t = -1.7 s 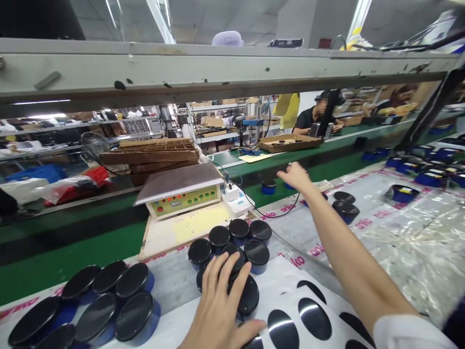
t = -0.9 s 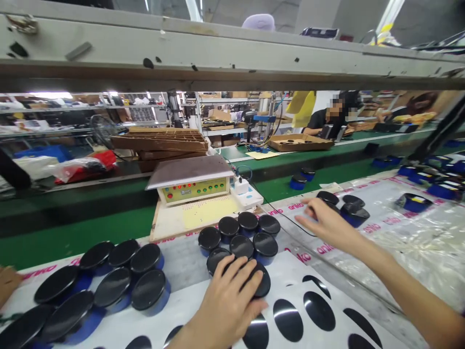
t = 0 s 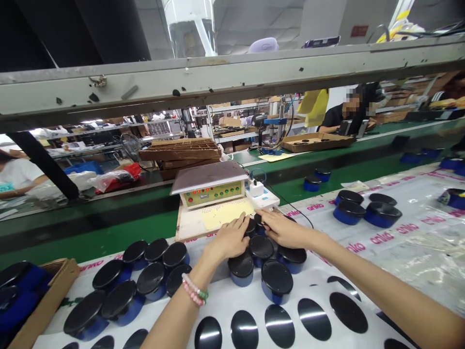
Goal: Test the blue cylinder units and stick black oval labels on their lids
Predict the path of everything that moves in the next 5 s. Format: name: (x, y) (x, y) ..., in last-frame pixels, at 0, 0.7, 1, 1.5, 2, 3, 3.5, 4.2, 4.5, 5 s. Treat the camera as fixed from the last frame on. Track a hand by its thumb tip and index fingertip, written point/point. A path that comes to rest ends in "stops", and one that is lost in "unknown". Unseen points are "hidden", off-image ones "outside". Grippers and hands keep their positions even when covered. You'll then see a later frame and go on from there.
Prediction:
blue cylinder unit with black lid: (285, 224) (281, 225) (261, 211) (217, 225) (195, 240) stops
blue cylinder unit with black lid: (246, 227) (246, 227) (246, 227) (246, 227) (246, 227) hidden hidden hidden hidden (237, 224)
left hand: (249, 236)/(252, 216) (250, 232)/(249, 214) (272, 233)/(256, 190) (226, 236)/(217, 200) (199, 250)/(201, 232) (249, 252)/(238, 229) (250, 251)/(239, 229) unknown
right hand: (265, 229)/(254, 220) (274, 225)/(283, 223) (259, 207)/(267, 203) (222, 216)/(225, 207) (250, 201)/(254, 201) (242, 230)/(243, 224) (241, 230)/(244, 225) (242, 230)/(244, 224) (241, 230)/(244, 224) (234, 220)/(243, 223)

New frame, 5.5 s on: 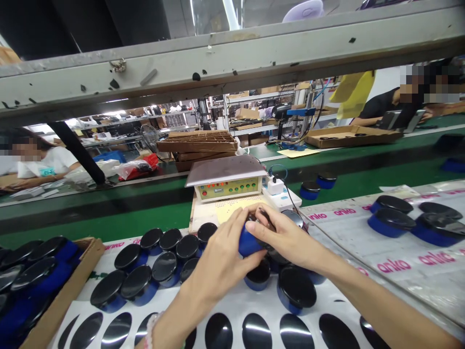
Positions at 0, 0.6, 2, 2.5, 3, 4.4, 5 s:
blue cylinder unit with black lid: (252, 238) (218, 268) (218, 272) (218, 272) (218, 272) (218, 272) (222, 278)
blue cylinder unit with black lid: (310, 190) (310, 190) hidden (363, 204) stops
blue cylinder unit with black lid: (326, 181) (326, 181) (326, 181) (326, 181) (316, 179) (440, 258) (440, 258)
blue cylinder unit with black lid: hidden (244, 236) (257, 238) (257, 238) (257, 238) (259, 244) (258, 239)
blue cylinder unit with black lid: (313, 270) (313, 270) (313, 270) (313, 270) (313, 270) (318, 258) (330, 248)
blue cylinder unit with black lid: (296, 290) (296, 290) (296, 290) (296, 290) (296, 290) (304, 288) (315, 266)
left hand: (259, 248)/(249, 207) (239, 297)/(235, 258) (303, 317)/(298, 257) (294, 302)/(302, 261) (299, 306)/(304, 262) (282, 248)/(269, 218) (260, 250)/(252, 220)
right hand: (250, 220)/(249, 217) (254, 245)/(247, 236) unknown

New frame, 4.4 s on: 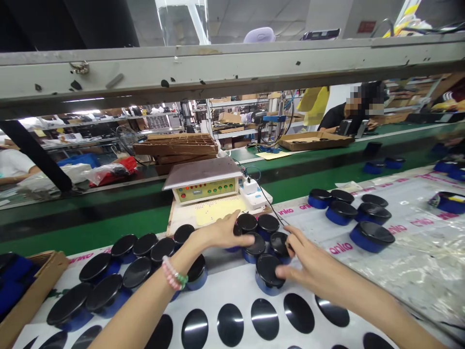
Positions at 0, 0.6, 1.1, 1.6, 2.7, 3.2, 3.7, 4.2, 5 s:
blue cylinder unit with black lid: (195, 272) (198, 275) (213, 282) (207, 284) hidden (236, 336) (236, 336) (216, 298) (167, 199)
blue cylinder unit with black lid: (282, 246) (292, 236) stops
blue cylinder unit with black lid: (270, 274) (280, 254) stops
black oval label: (264, 318) (264, 318) (264, 318) (234, 330) (227, 329) (230, 329) (232, 330) (214, 295) (169, 198)
left hand: (250, 240)/(242, 214) (230, 244)/(226, 217) (214, 288)/(206, 253) (200, 282)/(197, 259) unknown
right hand: (278, 266)/(288, 258) (293, 243)/(309, 248) (272, 306)/(264, 301) (231, 343)/(219, 340) (227, 300)/(238, 322) (227, 301)/(235, 319) (233, 302)/(246, 295) outside outside

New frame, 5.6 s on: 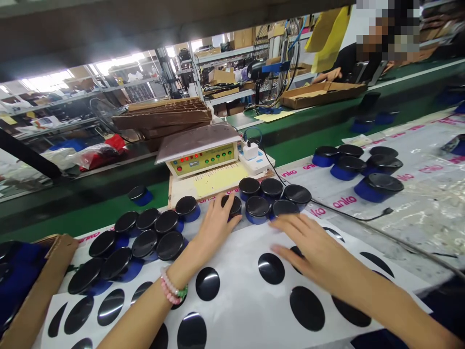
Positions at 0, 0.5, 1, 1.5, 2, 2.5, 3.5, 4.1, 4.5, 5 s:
blue cylinder unit with black lid: (231, 207) (230, 205) (227, 206) (227, 206) (226, 208) (258, 214) (258, 214) (260, 211) (261, 214) (259, 216)
blue cylinder unit with black lid: (258, 209) (256, 215) (211, 233) (191, 226) (197, 228) (200, 227) hidden (195, 230) stops
blue cylinder unit with black lid: (285, 210) (285, 210) (285, 210) (285, 210) (285, 210) (285, 210) (285, 210) (284, 218) (289, 220) (290, 218)
left hand: (237, 215)/(236, 193) (237, 215)/(232, 191) (183, 203)/(179, 186) (175, 201)/(174, 187) (197, 232)/(201, 207) (206, 237)/(207, 218) (219, 234)/(220, 216) (267, 228)/(268, 203) (264, 226)/(265, 203) (279, 195)/(278, 178)
right hand: (272, 247)/(266, 229) (253, 226)/(245, 209) (209, 251)/(196, 235) (185, 239)/(184, 224) (229, 222)/(216, 203) (236, 194)/(235, 178) (267, 196)/(258, 180) (272, 210)/(268, 194) (282, 228)/(271, 211) (291, 197)/(282, 182)

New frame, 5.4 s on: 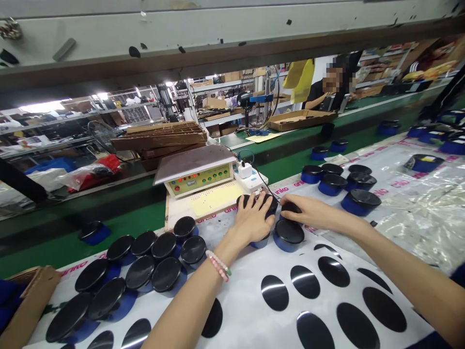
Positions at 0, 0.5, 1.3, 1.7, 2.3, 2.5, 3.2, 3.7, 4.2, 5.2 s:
blue cylinder unit with black lid: (292, 209) (267, 209) (209, 229) (209, 229) (209, 229) (209, 229) (220, 228) (251, 300) stops
black oval label: (275, 293) (275, 293) (275, 293) (275, 293) (275, 293) (269, 298) (274, 276) (249, 298) stops
left hand: (275, 216)/(272, 198) (220, 185)/(217, 173) (192, 202)/(194, 191) (243, 237)/(240, 217) outside/(256, 270) outside/(252, 271) (223, 246)/(220, 219) (259, 329)/(245, 273) (260, 329)/(245, 274) (259, 323)/(246, 272)
right hand: (284, 212)/(277, 204) (269, 213)/(254, 200) (234, 214)/(228, 205) (264, 222)/(258, 208) (286, 311)/(266, 303) (282, 311)/(263, 303) (287, 276)/(293, 281) (257, 277)/(270, 293) (256, 279)/(266, 296) (258, 283)/(264, 297)

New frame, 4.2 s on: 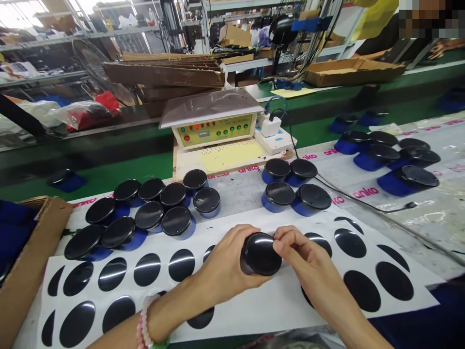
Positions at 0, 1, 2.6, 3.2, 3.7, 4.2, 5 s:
blue cylinder unit with black lid: (207, 203) (207, 203) (221, 214) (252, 252) (252, 252) (251, 252) (236, 232)
blue cylinder unit with black lid: (260, 255) (258, 254) (241, 197) stops
black oval label: (262, 253) (261, 252) (241, 193) stops
black oval label: (309, 294) hidden (324, 270) (254, 251) (254, 250) (253, 250) (237, 229)
left hand: (270, 279)/(260, 233) (270, 275)/(263, 231) (220, 224)/(218, 197) (260, 272)/(253, 233) (259, 269)/(253, 232) (261, 269)/(253, 231) (241, 246)/(250, 219)
right hand: (275, 240)/(283, 255) (278, 244)/(284, 257) (331, 261)/(340, 265) (267, 238)/(275, 254) (264, 238)/(274, 253) (263, 238)/(273, 252) (336, 217)/(337, 216)

